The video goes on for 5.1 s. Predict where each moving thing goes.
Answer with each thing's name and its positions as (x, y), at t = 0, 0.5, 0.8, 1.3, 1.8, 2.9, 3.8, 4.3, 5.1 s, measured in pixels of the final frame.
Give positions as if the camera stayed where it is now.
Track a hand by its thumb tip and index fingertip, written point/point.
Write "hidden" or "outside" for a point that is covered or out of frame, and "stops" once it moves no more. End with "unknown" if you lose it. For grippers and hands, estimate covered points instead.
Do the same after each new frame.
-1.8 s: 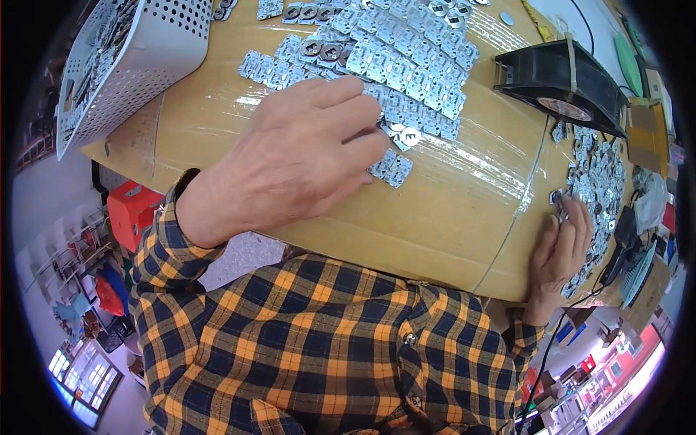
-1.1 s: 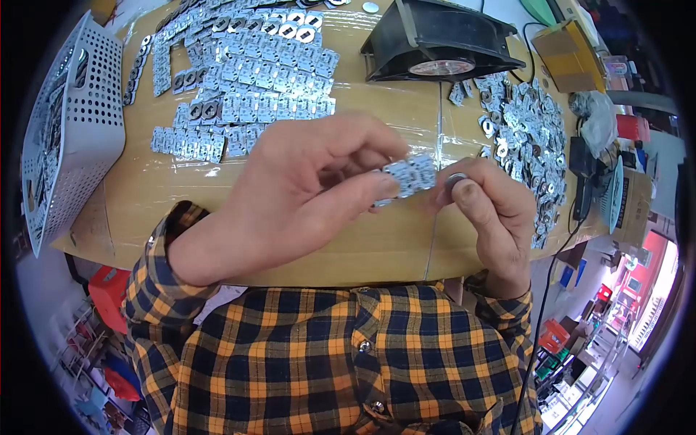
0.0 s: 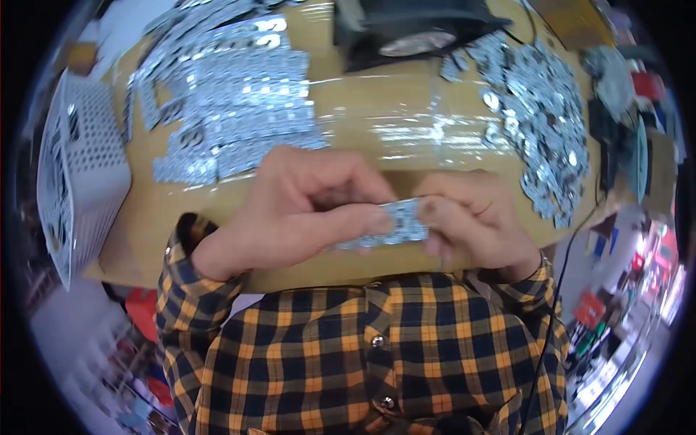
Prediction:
strip of silver LED circuit boards: (386, 224) (378, 188) (372, 165) (382, 155) (372, 138) (367, 132) (370, 138) (369, 137) (367, 133)
small silver LED circuit board: hidden (409, 156) (414, 153) (410, 155) (407, 131) (404, 121) (408, 127) stops
left hand: (383, 212)/(384, 203) (358, 170)/(380, 147) (356, 169)/(373, 146) (358, 160)/(371, 146) (360, 146)/(366, 129) (362, 140)/(364, 124) (360, 146)/(367, 127) (358, 146)/(364, 128) (354, 142)/(359, 125)
right hand: (420, 207)/(424, 221) (420, 139)/(419, 170) (425, 139)/(418, 162) (417, 144)/(416, 165) (417, 117)/(414, 151) (412, 101)/(414, 137) (415, 123)/(405, 136) (415, 120)/(415, 147) (407, 129)/(413, 145)

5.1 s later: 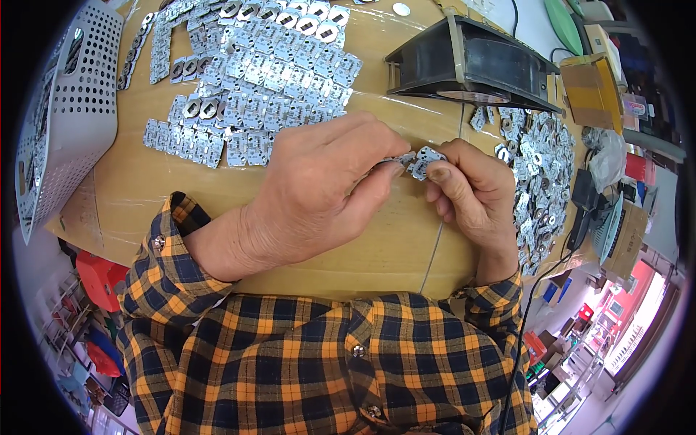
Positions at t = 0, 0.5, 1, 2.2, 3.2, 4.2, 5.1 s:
strip of silver LED circuit boards: (398, 160) (401, 163) (385, 171) (409, 166) (414, 179) (380, 190) (386, 184)
small silver LED circuit board: (426, 163) (428, 166) (443, 157) (438, 167) (435, 178) hidden hidden
left hand: (380, 164)/(395, 151) (382, 168)/(398, 153) (400, 149)/(413, 134) (381, 168)/(403, 153) (394, 187)/(405, 175) (400, 196)/(399, 192) (381, 186)/(404, 169)
right hand: (431, 164)/(429, 180) (430, 169)/(435, 176) (453, 150)/(446, 179) (451, 157)/(445, 189) (448, 166)/(441, 190) (441, 187)/(437, 208) (443, 170)/(437, 200)

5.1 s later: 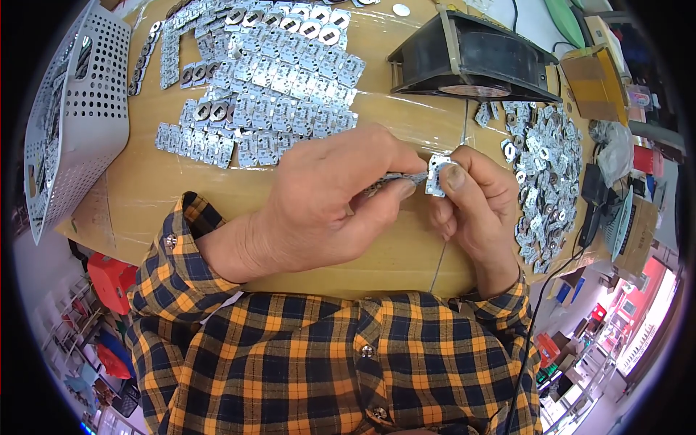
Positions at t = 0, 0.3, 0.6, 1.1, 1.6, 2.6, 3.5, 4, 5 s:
strip of silver LED circuit boards: (391, 179) (395, 180) (398, 180) (403, 181) (381, 169) (391, 191) (405, 167) (413, 176) (406, 172)
small silver LED circuit board: (438, 176) (441, 177) (435, 176) (441, 174) (489, 160) (489, 160) (489, 160) hidden hidden
small silver LED circuit board: hidden hidden hidden hidden hidden hidden (426, 196) (437, 178) (456, 133)
left hand: (388, 182)/(409, 165) (389, 182)/(416, 171) (388, 178)/(412, 164) (389, 185)/(417, 166) (389, 170)/(405, 151) (406, 195)/(404, 183) (393, 176)/(416, 157) (397, 179)/(422, 158) (406, 180)/(416, 160)
right hand: (449, 166)/(444, 196) (451, 166)/(444, 194) (445, 166)/(438, 196) (453, 164)/(442, 193) (512, 153)/(516, 173) (426, 195)/(430, 195) (436, 182)/(429, 208) (449, 166)/(441, 193) (479, 168)/(466, 186)

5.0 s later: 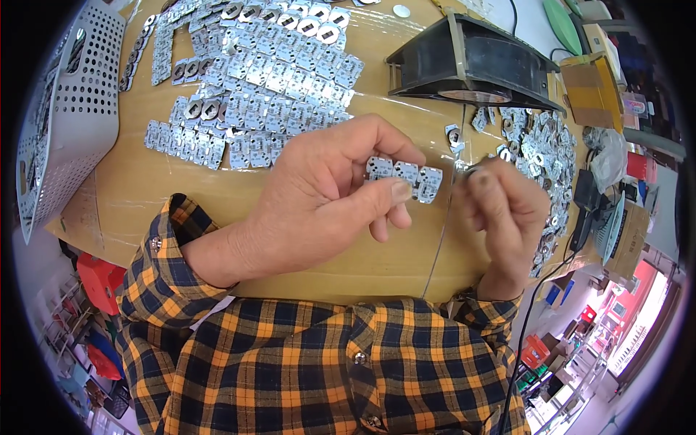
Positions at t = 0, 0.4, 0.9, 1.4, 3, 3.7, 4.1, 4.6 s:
strip of silver LED circuit boards: (403, 177) (409, 182) (404, 185) (407, 183) (413, 176) (423, 207) (419, 190) (413, 180)
small silver LED circuit board: hidden hidden (448, 186) (440, 189) (469, 180) hidden hidden hidden
small silver LED circuit board: hidden hidden hidden hidden hidden (440, 209) (440, 192) (437, 192)
left hand: (403, 186)/(414, 165) (401, 191)/(405, 179) (412, 185)/(413, 178) (394, 191)/(411, 171) (405, 182)/(419, 163) (414, 201)/(419, 191) (396, 193)/(417, 175) (389, 188)/(411, 168)
right hand: (477, 175)/(463, 192) (442, 185)/(431, 199) (461, 168)/(447, 204) (458, 175)/(448, 205) (493, 154)/(489, 161) (450, 194)/(433, 217) (458, 176)/(446, 208) (451, 179)/(435, 208)

